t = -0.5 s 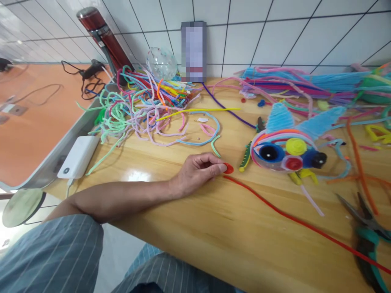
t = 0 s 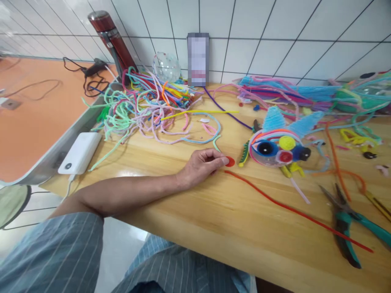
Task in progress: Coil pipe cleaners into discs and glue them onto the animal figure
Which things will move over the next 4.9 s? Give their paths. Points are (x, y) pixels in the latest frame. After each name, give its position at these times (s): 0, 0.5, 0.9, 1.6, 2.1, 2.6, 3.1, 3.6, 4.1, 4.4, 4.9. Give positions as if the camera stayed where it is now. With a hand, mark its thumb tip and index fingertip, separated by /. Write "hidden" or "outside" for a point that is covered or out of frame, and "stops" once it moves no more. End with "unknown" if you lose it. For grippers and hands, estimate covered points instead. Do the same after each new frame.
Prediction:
red coiled pipe cleaner disc: (229, 161) (228, 159) (226, 159) (231, 162) (231, 163) (233, 166) (230, 167) (231, 167) (231, 167) (231, 167) (229, 170)
left hand: (231, 159)/(226, 163) (229, 157)/(225, 162) (226, 158)/(225, 163) (227, 163)/(227, 168) (228, 165)/(228, 169) (229, 169)/(229, 173) (228, 171)/(227, 177) (227, 167)/(226, 173) (227, 171)/(227, 173) (227, 168)/(226, 173) (228, 170)/(224, 175)

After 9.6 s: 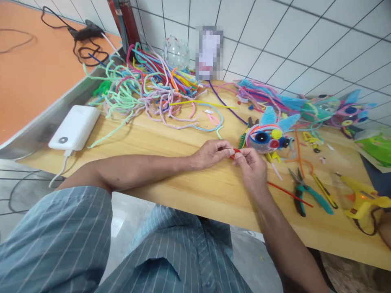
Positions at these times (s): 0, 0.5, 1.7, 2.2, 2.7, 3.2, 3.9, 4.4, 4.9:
red coiled pipe cleaner disc: (236, 153) (236, 155) (252, 160) (334, 141) (309, 118) (311, 122) (310, 123) (308, 124) (304, 124)
left hand: (238, 153)/(231, 158) (237, 155)/(231, 159) (246, 161)/(246, 163) (314, 127)/(348, 132) (289, 116)/(303, 111) (297, 121)/(297, 121) (298, 122)/(293, 124) (297, 121)/(290, 125) (291, 121)/(286, 127)
right hand: (236, 154)/(237, 156) (236, 155)/(237, 157) (249, 161)/(250, 159) (306, 145)/(313, 134) (294, 133)/(328, 105) (299, 127)/(311, 117) (299, 126)/(309, 119) (299, 126)/(307, 119) (297, 129)/(302, 121)

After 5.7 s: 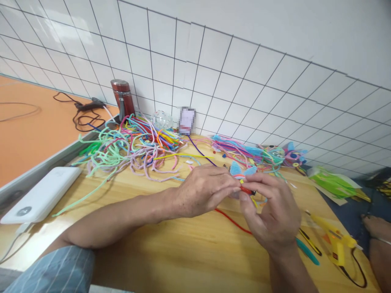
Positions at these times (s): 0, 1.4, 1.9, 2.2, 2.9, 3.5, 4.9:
red coiled pipe cleaner disc: (246, 190) (246, 188) (246, 191) (245, 192) (244, 187) (245, 186) (240, 183)
right hand: (243, 188)/(243, 186) (244, 189)/(246, 184) (253, 186)/(252, 184) (261, 185)/(253, 186) (262, 186)/(258, 187) (243, 188)/(244, 181) (243, 186)/(242, 183)

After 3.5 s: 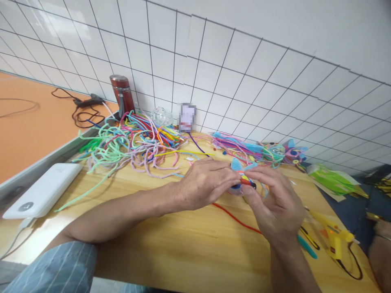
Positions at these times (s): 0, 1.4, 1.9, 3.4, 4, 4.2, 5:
red coiled pipe cleaner disc: (246, 181) (241, 178) (241, 179) (238, 188) (236, 185) (227, 179) (196, 197)
left hand: (236, 182)/(236, 181) (237, 182)/(237, 185) (242, 178)/(236, 185) (239, 187)/(236, 194) (238, 186)/(231, 192) (226, 180)/(218, 184) (197, 200)/(195, 194)
right hand: (243, 184)/(245, 176) (243, 181)/(243, 178) (245, 183)/(244, 180) (240, 187)/(238, 192) (239, 182)/(238, 189) (248, 183)/(246, 183) (257, 247)/(261, 250)

